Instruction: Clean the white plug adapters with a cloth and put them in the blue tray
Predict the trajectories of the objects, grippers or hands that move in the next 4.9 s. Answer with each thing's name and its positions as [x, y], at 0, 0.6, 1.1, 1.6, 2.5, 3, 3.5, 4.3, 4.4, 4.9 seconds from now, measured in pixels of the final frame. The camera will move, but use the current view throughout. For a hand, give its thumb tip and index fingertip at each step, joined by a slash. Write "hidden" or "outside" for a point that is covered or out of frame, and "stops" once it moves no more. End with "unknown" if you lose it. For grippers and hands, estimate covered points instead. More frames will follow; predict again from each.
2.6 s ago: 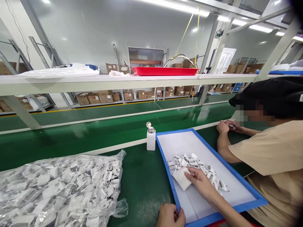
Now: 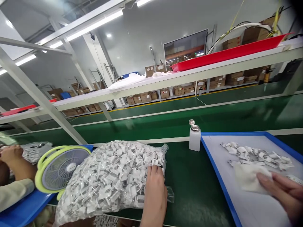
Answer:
white cleaning cloth: [251, 178] [235, 192] [222, 204] [195, 198] [194, 198] [214, 200] [241, 203] [221, 186] [222, 186] [228, 190]
white plug adapter: hidden [158, 158] [189, 194] [187, 197] [191, 202] [191, 201] [211, 177] [212, 177] [212, 177] [216, 181]
left hand: [156, 182]/[164, 176] [157, 177]/[167, 175] [183, 199]/[188, 187] [186, 201]/[192, 192] [190, 207]/[194, 199] [187, 206]/[192, 197] [212, 181]/[208, 172] [214, 180]/[219, 181] [216, 182]/[220, 181] [221, 186]/[228, 192]

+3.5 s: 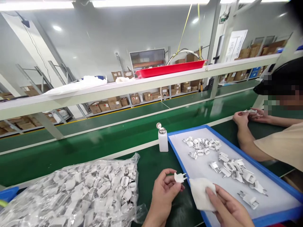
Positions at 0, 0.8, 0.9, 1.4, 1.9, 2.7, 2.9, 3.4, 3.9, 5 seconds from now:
white cleaning cloth: [203, 193] [187, 184] [188, 183] [193, 185] [193, 183] [190, 184] [196, 184] [191, 185] [191, 185] [185, 201]
white plug adapter: [179, 178] [180, 178] [180, 178] [184, 181] [184, 181] [184, 181] [184, 181] [184, 181] [184, 183] [167, 210]
left hand: [180, 183]/[177, 174] [182, 180]/[186, 179] [183, 181]/[186, 179] [187, 184]/[193, 188] [188, 184]/[195, 190] [187, 183]/[193, 194] [183, 181]/[191, 190] [187, 185]/[192, 191] [189, 188]/[192, 188] [165, 210]/[167, 211]
right hand: [206, 185]/[201, 181] [185, 184]/[182, 182] [185, 185]/[182, 180] [189, 187]/[186, 181] [191, 186]/[188, 182] [194, 190]/[190, 191] [197, 187]/[197, 188] [193, 189]/[190, 186] [192, 191]/[188, 189] [184, 198]/[187, 206]

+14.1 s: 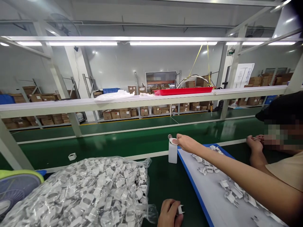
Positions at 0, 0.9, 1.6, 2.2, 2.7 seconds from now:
white cleaning cloth: [175, 141] [175, 140] [175, 142] [196, 204] [185, 212]
right hand: [176, 147]/[175, 142] [177, 146]/[175, 141] [175, 145]/[175, 141] [194, 202]/[191, 213] outside/[180, 202]

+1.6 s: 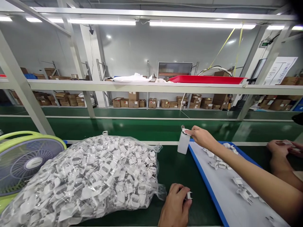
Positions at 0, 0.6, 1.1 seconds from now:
white cleaning cloth: [187, 132] [207, 192] [194, 196]
left hand: [187, 203]/[193, 191] [186, 202]/[188, 185] [178, 195]/[190, 194]
right hand: [187, 135]/[188, 132] [206, 189]/[200, 198] [197, 211]/[191, 186]

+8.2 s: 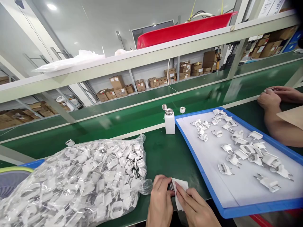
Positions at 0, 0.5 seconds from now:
white cleaning cloth: [180, 191] [175, 180]
right hand: [187, 204]/[174, 191] [181, 181]/[170, 178]

